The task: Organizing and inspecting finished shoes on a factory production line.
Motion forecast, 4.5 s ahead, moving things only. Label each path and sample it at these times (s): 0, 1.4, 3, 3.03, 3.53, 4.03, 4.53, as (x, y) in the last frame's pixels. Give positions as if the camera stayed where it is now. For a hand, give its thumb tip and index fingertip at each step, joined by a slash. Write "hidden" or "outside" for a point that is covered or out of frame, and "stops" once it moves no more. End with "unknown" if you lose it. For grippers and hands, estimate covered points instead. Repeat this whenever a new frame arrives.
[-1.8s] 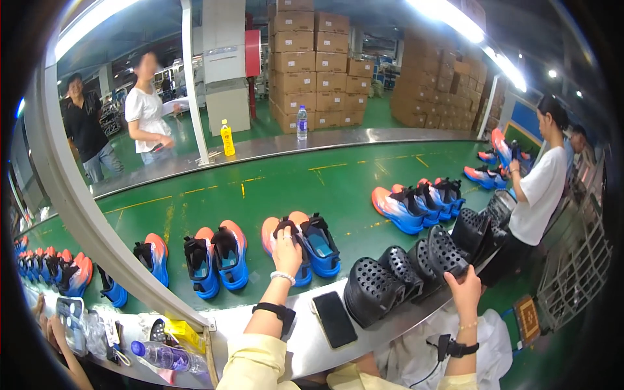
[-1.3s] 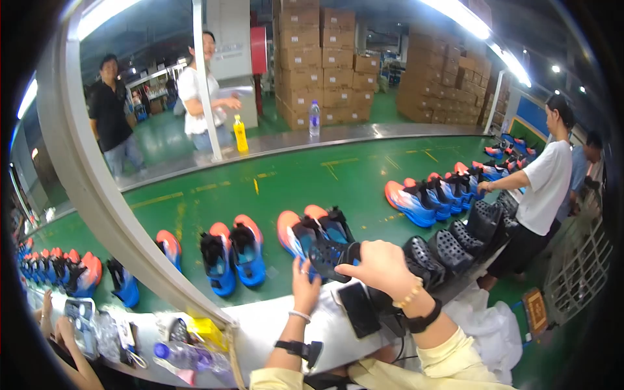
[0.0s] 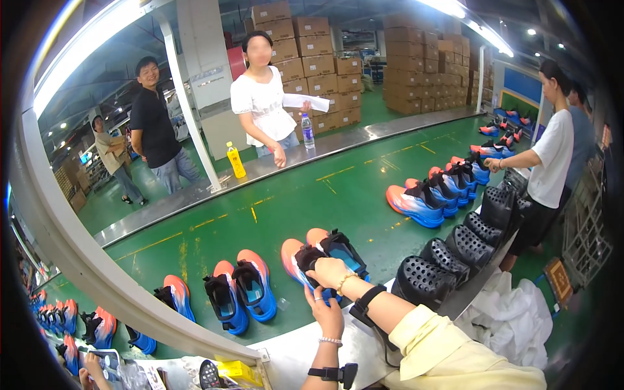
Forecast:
blue and coral sneaker: (339, 252) (339, 252) (337, 265) (333, 266) (322, 270) (333, 271) (309, 279)
black perforated shoe insert: (484, 228) (484, 228) (483, 231) (483, 230) (502, 220) (487, 221) (350, 291)
left hand: (331, 300)/(324, 287) (288, 301)/(279, 287) (314, 257)/(311, 256) (314, 258)/(309, 252) (324, 269)/(308, 258) (339, 269)/(331, 256) (328, 287)/(324, 275)
right hand: (305, 274)/(320, 273) (391, 316)/(387, 308) (490, 251)/(501, 241) (491, 250)/(502, 241) (509, 243)/(516, 238) (497, 246)/(502, 241) (375, 309)/(397, 286)

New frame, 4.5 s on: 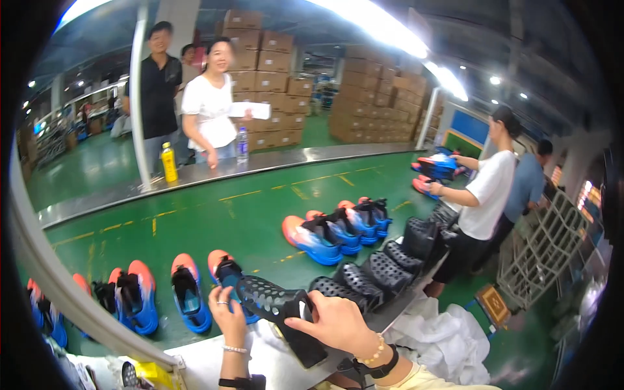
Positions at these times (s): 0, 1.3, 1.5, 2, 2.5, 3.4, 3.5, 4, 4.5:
blue and coral sneaker: (231, 281) (232, 284) (234, 281) (208, 280) (185, 286) stops
blue and coral sneaker: (312, 240) (312, 240) (312, 240) (312, 240) (319, 241) (262, 271) (260, 276) (252, 276) (246, 280)
blue and coral sneaker: (334, 232) (334, 232) (334, 232) (334, 232) (334, 232) (286, 262) (282, 263) (273, 267) (273, 267)
black perforated shoe insert: (387, 271) (387, 271) (387, 271) (387, 271) (393, 275) (392, 272) (393, 272) (397, 271) (348, 255)
left hand: (256, 294)/(252, 282) (261, 312)/(249, 304) (264, 310)/(250, 301) (217, 304)/(202, 291) (334, 253)/(332, 235) (294, 278)/(284, 270) (280, 270)/(271, 267) (266, 275)/(256, 251) (258, 307)/(237, 287)
right hand: (294, 318)/(318, 299) (236, 277)/(240, 278) (236, 274)/(241, 276) (351, 307)/(352, 298) (405, 285)/(421, 276) (404, 286)/(419, 278) (405, 288)/(421, 280) (405, 290)/(423, 281) (362, 285)/(385, 276)

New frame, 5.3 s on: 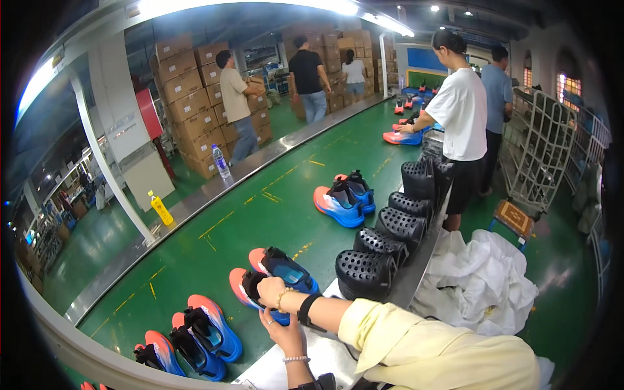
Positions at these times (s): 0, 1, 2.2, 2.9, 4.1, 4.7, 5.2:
blue and coral sneaker: (259, 295) (261, 301) (238, 311) (229, 322) stops
blue and coral sneaker: (285, 271) (285, 271) (285, 271) (270, 289) (259, 295) (250, 302) (248, 299)
black perforated shoe insert: (409, 205) (409, 205) (409, 205) (409, 202) (254, 288) (249, 290) hidden
left hand: (291, 314)/(268, 307) (254, 317)/(243, 312) (240, 307)/(220, 303) (264, 279)/(262, 278) (285, 312)/(273, 304) (281, 317)/(268, 313) (284, 313)/(268, 308)
right hand: (265, 295)/(267, 292) (329, 327)/(331, 322) (432, 219)/(430, 223) (427, 209)/(431, 203) (264, 299)/(269, 284) (251, 298)/(259, 292) (248, 294)/(256, 289)

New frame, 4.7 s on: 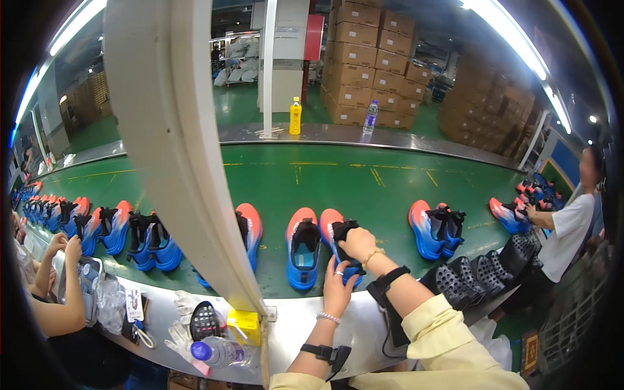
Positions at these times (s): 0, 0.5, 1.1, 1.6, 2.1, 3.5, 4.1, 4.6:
blue and coral sneaker: (339, 244) (346, 240) (372, 246) stops
left hand: (356, 276)/(349, 264) (361, 274)/(353, 261) (254, 345)/(351, 309) (315, 358)/(411, 343) (341, 335)/(403, 309) (394, 384)/outside (356, 260)/(372, 272) (334, 269)/(342, 275)
right hand: (342, 241)/(351, 241) (344, 236)/(352, 237) (343, 311)/(339, 311) (342, 310)/(338, 310) (344, 310)/(343, 313) (342, 307)/(339, 308) (345, 308)/(338, 312) (349, 291)/(344, 295)

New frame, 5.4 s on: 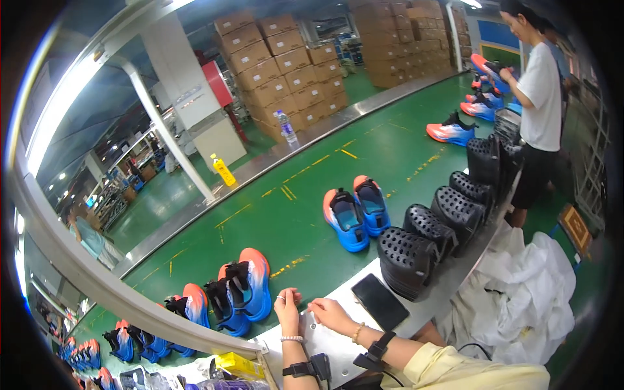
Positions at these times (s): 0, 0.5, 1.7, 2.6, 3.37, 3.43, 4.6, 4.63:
blue and coral sneaker: (345, 220) (348, 219) (309, 258) (299, 263) (298, 264) (299, 264) (291, 268) (292, 268)
black perforated shoe insert: (455, 209) (455, 209) (455, 207) (309, 248) hidden hidden hidden hidden
left hand: (289, 291)/(296, 291) (365, 225)/(357, 204) (326, 245)/(315, 234) (329, 279)/(310, 272) (325, 286)/(317, 277) (326, 287)/(318, 277) (293, 264)/(278, 251) (293, 264)/(277, 253)
right hand: (310, 305)/(309, 311) (478, 211)/(477, 214) (469, 228)/(485, 213) (311, 262)/(321, 245) (301, 260)/(309, 255) (299, 257)/(306, 254) (497, 179)/(499, 179) (497, 182)/(500, 181)

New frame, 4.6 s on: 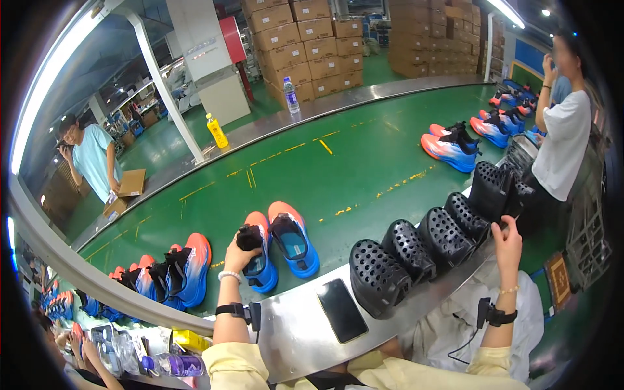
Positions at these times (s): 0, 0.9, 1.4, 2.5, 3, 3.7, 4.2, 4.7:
blue and coral sneaker: (257, 253) (238, 259) stops
blue and coral sneaker: (293, 239) (280, 246) (262, 248) (247, 246) (234, 256) (213, 267) stops
black perforated shoe insert: (466, 214) (470, 212) (282, 259) hidden hidden hidden hidden hidden
left hand: (259, 249)/(246, 233) (294, 230)/(287, 216) (291, 272)/(283, 256) (290, 272)/(280, 263) (270, 274)/(254, 265) (276, 278)/(280, 281) stops
right hand: (497, 222)/(500, 221) (480, 235)/(495, 227) (289, 272)/(313, 256) (270, 235)/(275, 235) (259, 243)/(263, 247) (278, 273)/(279, 278) stops

